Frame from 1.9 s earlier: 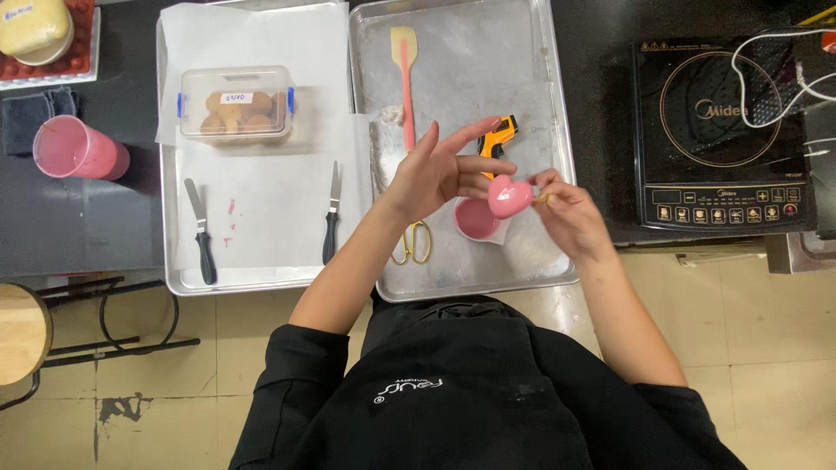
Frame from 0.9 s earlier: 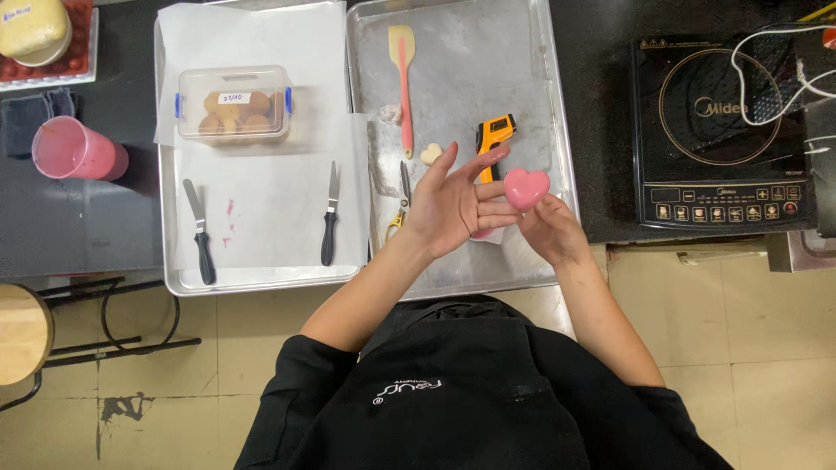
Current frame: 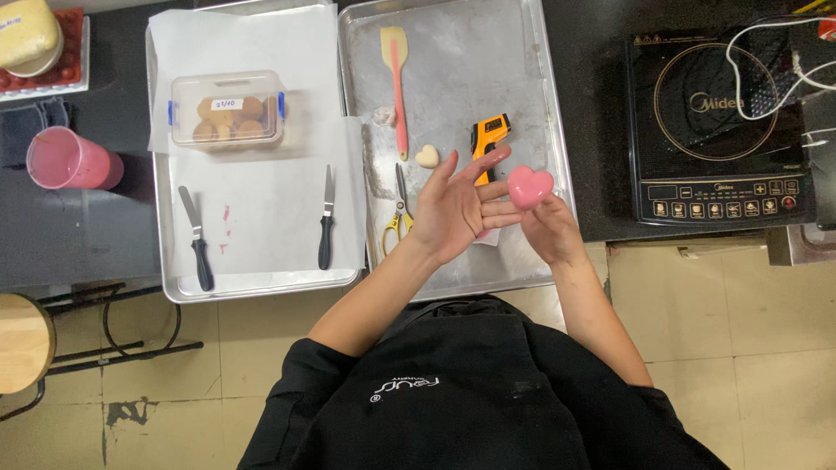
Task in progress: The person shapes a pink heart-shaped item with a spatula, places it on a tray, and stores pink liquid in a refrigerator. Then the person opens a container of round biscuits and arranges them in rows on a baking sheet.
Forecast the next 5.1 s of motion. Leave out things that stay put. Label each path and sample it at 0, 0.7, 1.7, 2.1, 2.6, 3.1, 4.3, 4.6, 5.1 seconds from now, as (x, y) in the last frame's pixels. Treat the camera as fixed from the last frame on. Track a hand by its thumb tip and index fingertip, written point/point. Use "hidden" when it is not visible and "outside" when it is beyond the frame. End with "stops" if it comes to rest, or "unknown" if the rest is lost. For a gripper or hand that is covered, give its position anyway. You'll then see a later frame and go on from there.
pink glazed heart: (529, 187) (530, 193) (525, 184) (486, 168) (482, 170) (479, 206) (370, 196) (450, 188) (514, 194)
black-handled offset spatula with rounded tip: (197, 238) (197, 238) (197, 238) (197, 238) (197, 238) (197, 238) (290, 183) (556, 144) (636, 187)
left hand: (449, 151)/(508, 151) (452, 148)/(517, 154) (440, 143)/(510, 150) (403, 145)/(466, 139) (403, 157)/(460, 145) (409, 193)/(462, 180) (276, 185)/(354, 163) (368, 159)/(437, 154) (455, 157)/(506, 158)
right hand: (538, 205)/(526, 189) (539, 203)/(529, 198) (538, 207)/(521, 193) (549, 216)/(552, 215) (533, 225)/(541, 229) (597, 190)/(603, 184) (307, 185)/(313, 184) (618, 126)/(616, 138) (681, 171)/(679, 179)

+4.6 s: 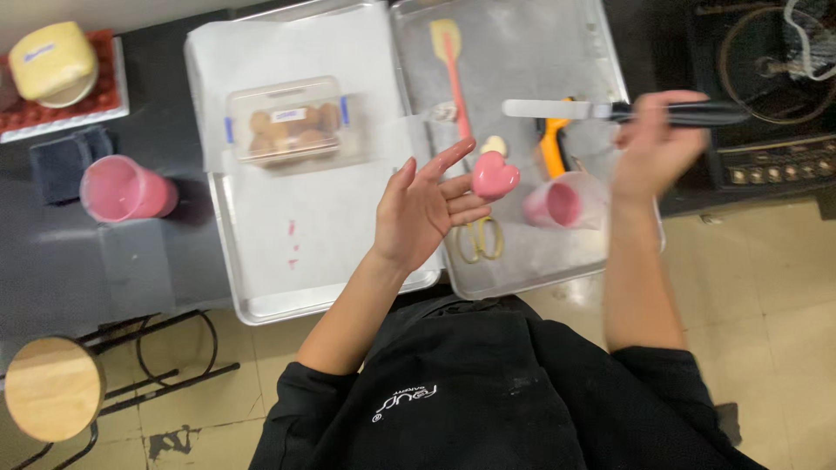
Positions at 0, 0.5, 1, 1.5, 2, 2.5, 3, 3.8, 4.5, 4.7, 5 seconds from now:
pink glazed heart: (494, 176) (556, 174) (554, 175) (543, 185) (540, 188) (551, 179) (557, 185) (541, 194) (555, 187) (559, 185) (569, 179)
black-handled offset spatula with rounded tip: (620, 112) (700, 147) (685, 154) (654, 162) (648, 168) (665, 164) (664, 170) (633, 184) (646, 183) (651, 182) (665, 178)
left hand: (407, 157)/(472, 143) (493, 143)/(539, 138) (497, 146)/(540, 141) (497, 150)/(538, 153) (493, 150)/(534, 155) (501, 169)/(520, 159) (496, 176)/(521, 172) (452, 175)/(496, 179) (454, 176)/(497, 175) (458, 176)/(499, 175) (468, 181)/(497, 173)
right hand: (655, 89)/(652, 102) (721, 127)/(719, 136) (693, 134)/(693, 140) (659, 146)/(655, 151) (655, 156)/(653, 157) (678, 150)/(674, 155) (679, 158)/(677, 161) (643, 174)/(641, 177) (659, 175)/(656, 176) (664, 174)/(660, 177) (681, 169)/(676, 171)

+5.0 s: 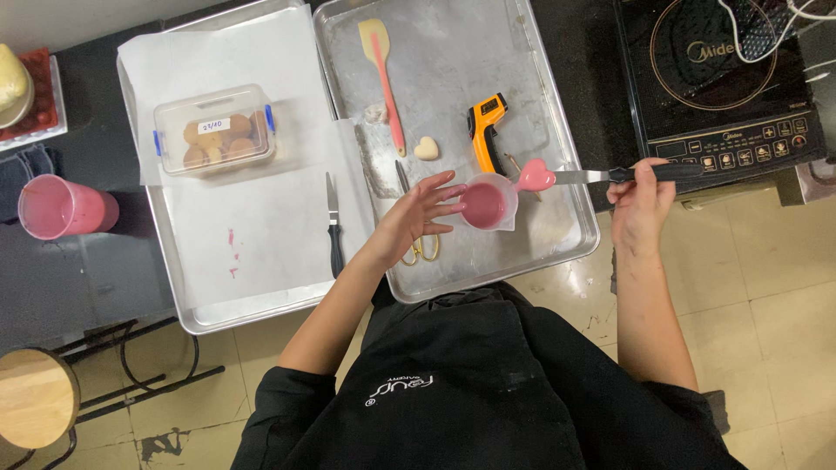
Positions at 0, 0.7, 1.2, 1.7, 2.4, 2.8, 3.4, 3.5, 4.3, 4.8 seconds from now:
pink glazed heart: (536, 175) (524, 185) (513, 190) (514, 188) (522, 187) (535, 180) (553, 160) (555, 153) (449, 184) (279, 237)
black-handled offset spatula with rounded tip: (613, 175) (603, 180) (585, 186) (587, 184) (594, 184) (610, 183) (641, 164) (648, 156) (527, 193) (335, 221)
left hand: (416, 184)/(453, 173) (476, 263)/(482, 208) (454, 272)/(466, 221) (463, 258)/(467, 196) (447, 271)/(456, 223) (445, 257)/(450, 209) (442, 231)/(425, 171) (439, 227)/(420, 166) (284, 246)/(243, 204) (195, 290)/(163, 274)
right hand: (645, 162)/(642, 164) (635, 168)/(635, 168) (613, 172)/(612, 174) (616, 171)/(615, 172) (622, 172)/(621, 173) (641, 172)/(641, 173) (684, 150)/(681, 151) (691, 142)/(686, 146) (565, 183)/(561, 186) (350, 206)/(350, 209)

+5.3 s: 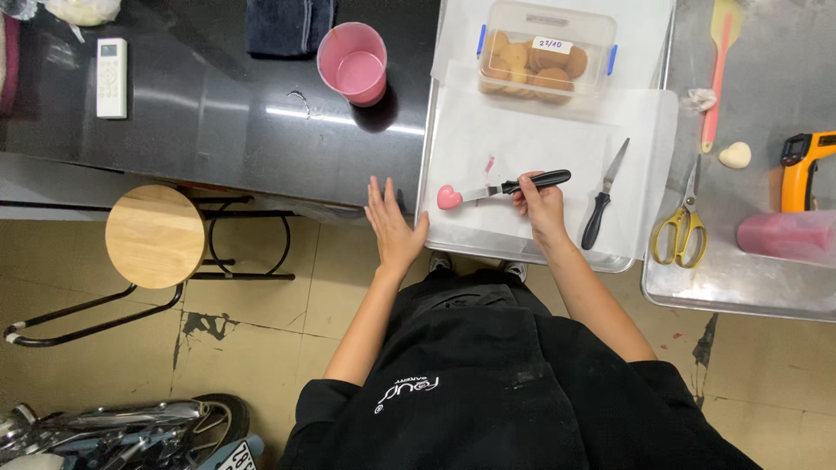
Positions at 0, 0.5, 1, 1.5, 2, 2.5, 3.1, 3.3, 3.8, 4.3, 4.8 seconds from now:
black-handled offset spatula with rounded tip: (506, 188) (499, 187) (496, 179) (495, 176) (504, 183) (500, 178) (493, 168) (491, 165) (491, 162) (489, 156) (486, 156)
right hand: (522, 174)/(519, 177) (512, 173)/(509, 175) (506, 163)/(505, 166) (503, 161)/(502, 165) (514, 170)/(513, 172) (507, 166)/(506, 168) (498, 153)/(497, 157) (496, 148)/(496, 151) (492, 147)/(495, 156) (492, 138)/(495, 147) (491, 138)/(491, 141)

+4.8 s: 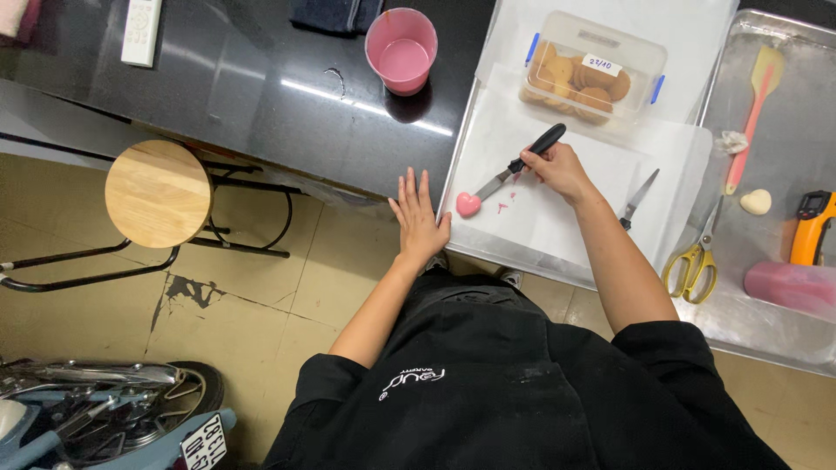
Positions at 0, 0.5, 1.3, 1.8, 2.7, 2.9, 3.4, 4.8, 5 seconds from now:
black-handled offset spatula with rounded tip: (513, 167) (515, 165) (519, 163) (525, 164) (527, 165) (525, 167) (524, 168) (536, 170) (541, 179)
right hand: (521, 151)/(520, 154) (518, 148)/(519, 155) (523, 148)/(525, 155) (532, 147)/(532, 151) (535, 148)/(536, 153) (533, 148)/(536, 155) (532, 153)/(534, 158) (548, 154)/(546, 157) (557, 163)/(553, 169)

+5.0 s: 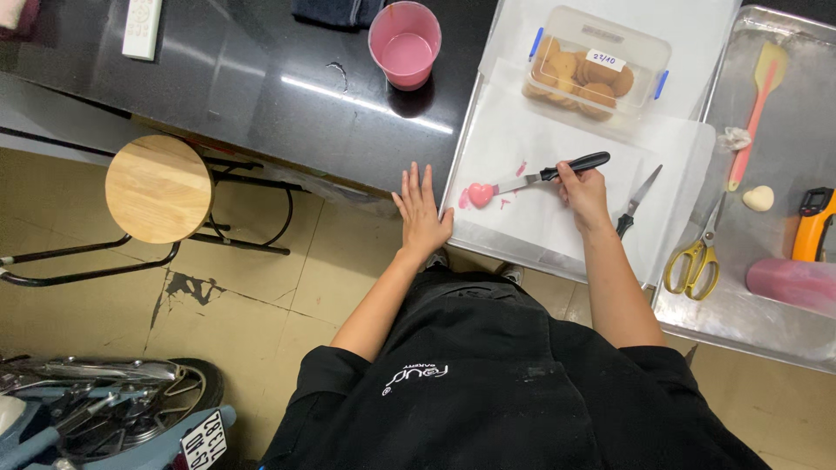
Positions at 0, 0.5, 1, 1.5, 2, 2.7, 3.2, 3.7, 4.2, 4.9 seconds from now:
black-handled offset spatula with rounded tip: (545, 175) (552, 179) (561, 177) (607, 179) (702, 255) (677, 234) (675, 223) stops
clear measuring jug with pink glaze: (794, 282) (794, 282) (794, 282) (794, 282) (794, 282) (794, 282) (794, 282) (772, 294) (694, 208) (529, 157)
left hand: (450, 212)/(424, 166) (449, 210)/(425, 166) (449, 211)/(424, 166) (448, 212)/(423, 168) (457, 203)/(433, 161) (571, 244)/(569, 200) (626, 217)/(656, 205) (626, 234)/(634, 206) (426, 165)/(405, 144) (369, 58)/(360, 68)
right hand: (560, 159)/(556, 165) (568, 164)/(564, 174) (578, 161)/(575, 166) (629, 168)/(625, 172) (710, 286)/(707, 286) (652, 256)/(659, 257) (682, 297)/(709, 312) (709, 282)/(766, 274) (630, 226)/(672, 174) (489, 186)/(527, 146)

